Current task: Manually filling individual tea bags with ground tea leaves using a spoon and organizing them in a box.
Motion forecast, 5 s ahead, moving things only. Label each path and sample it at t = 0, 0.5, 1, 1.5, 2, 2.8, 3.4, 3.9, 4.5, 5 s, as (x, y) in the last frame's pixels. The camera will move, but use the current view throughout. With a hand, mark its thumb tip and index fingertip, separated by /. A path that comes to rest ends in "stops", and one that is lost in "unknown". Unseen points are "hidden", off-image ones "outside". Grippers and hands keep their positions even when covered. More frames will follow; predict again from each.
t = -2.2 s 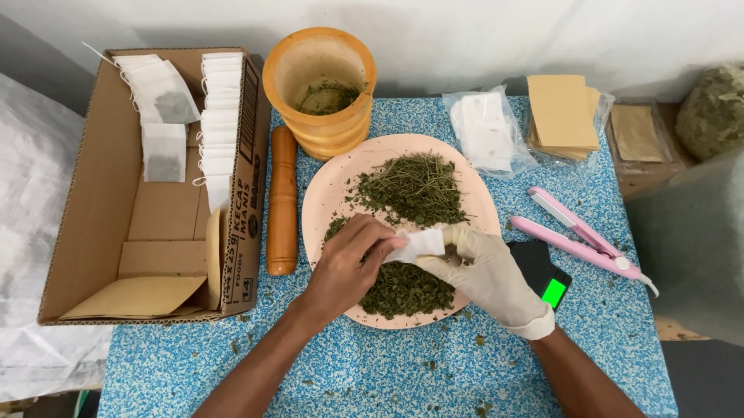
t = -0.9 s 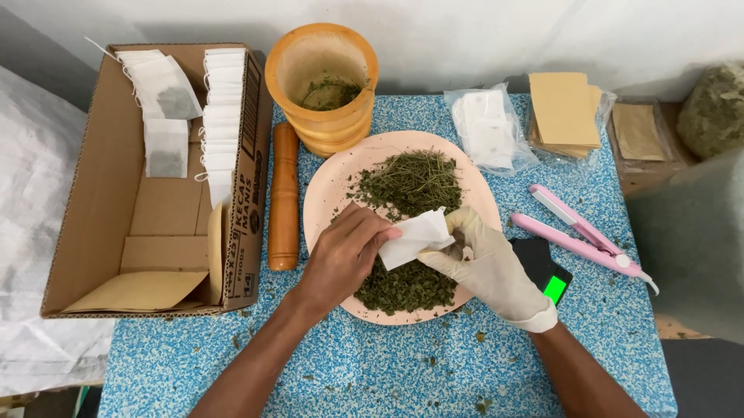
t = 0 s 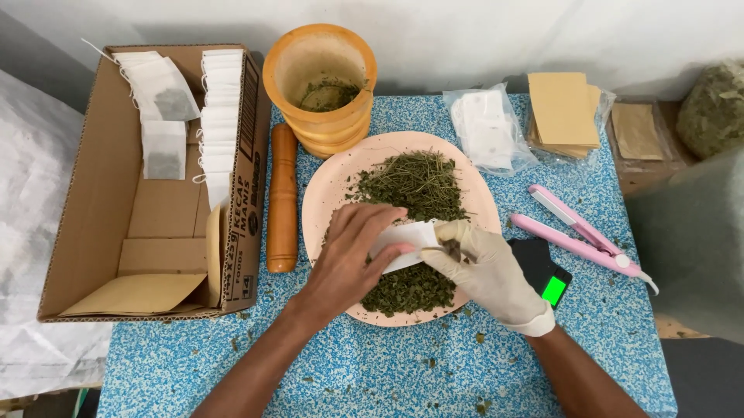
white tea bag: (409, 243) (399, 265) (390, 265) (392, 263) (397, 263) (407, 250) (417, 257) stops
left hand: (402, 247)/(402, 217) (410, 254)/(422, 240) (393, 235)/(390, 218) (370, 226)/(378, 222) (393, 239)/(405, 214) (423, 270)/(415, 217) (423, 270)/(424, 235) (426, 269)/(429, 239) (419, 262)/(422, 253) (415, 258)/(413, 269)
right hand: (421, 249)/(426, 245) (414, 254)/(413, 252) (411, 255)/(410, 249) (416, 252)/(415, 243) (419, 253)/(418, 239) (411, 263)/(397, 254) (427, 250)/(420, 254) (431, 253)/(425, 250) (417, 257)/(412, 241) (418, 259)/(411, 246)

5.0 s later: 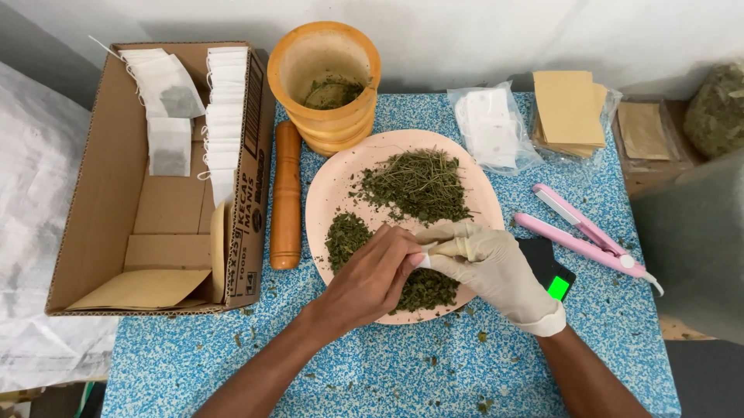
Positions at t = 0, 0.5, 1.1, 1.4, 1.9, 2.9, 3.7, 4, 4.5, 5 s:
white tea bag: (423, 257) (420, 263) (417, 267) (416, 254) (421, 254) (355, 226) (359, 231) (373, 239) (376, 242) (385, 256)
white plastic spoon: hidden hidden hidden hidden hidden (453, 242) (487, 225) (499, 242) (481, 236) (480, 221)
left hand: (419, 258)/(417, 269) (419, 256)/(415, 268) (418, 256)/(417, 267) (434, 271)/(428, 227) (428, 270)/(419, 239) (375, 235)/(360, 202) (380, 239)/(367, 209) (390, 251)/(384, 220) (397, 261)/(385, 217) (408, 281)/(396, 228)
right hand: (421, 258)/(415, 246) (410, 269)/(408, 249) (408, 273)/(406, 249) (419, 265)/(416, 242) (410, 255)/(407, 238) (472, 250)/(460, 242) (509, 217)/(492, 216) (499, 213)/(486, 239) (491, 215)/(476, 233) (505, 195)/(478, 210)

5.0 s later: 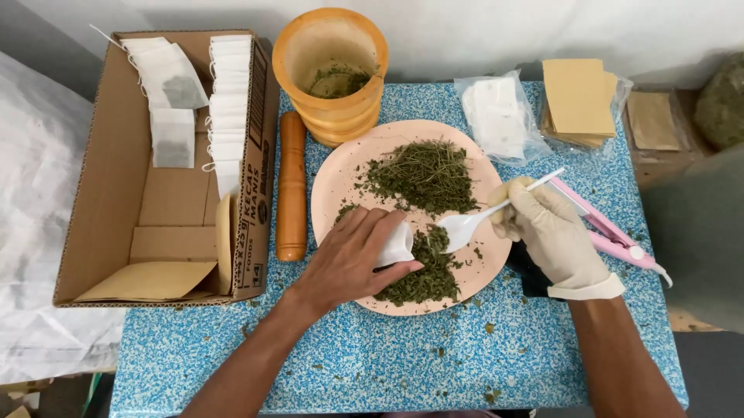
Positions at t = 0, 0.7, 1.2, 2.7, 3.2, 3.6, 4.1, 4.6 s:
white plastic spoon: (491, 210) (436, 229) (461, 244) (508, 200) (472, 218) (490, 210) (486, 204) (455, 228)
left hand: (419, 270)/(407, 218) (420, 264)/(406, 214) (416, 261)/(403, 215) (410, 255)/(399, 210) (415, 253)/(402, 200) (416, 258)/(405, 206) (419, 263)/(408, 210) (420, 264)/(410, 210)
right hand: (517, 184)/(489, 199) (432, 210)/(419, 221) (464, 247)/(456, 235) (522, 179)/(504, 203) (474, 197)/(458, 214) (506, 190)/(486, 206) (503, 187)/(480, 195) (452, 217)/(434, 228)

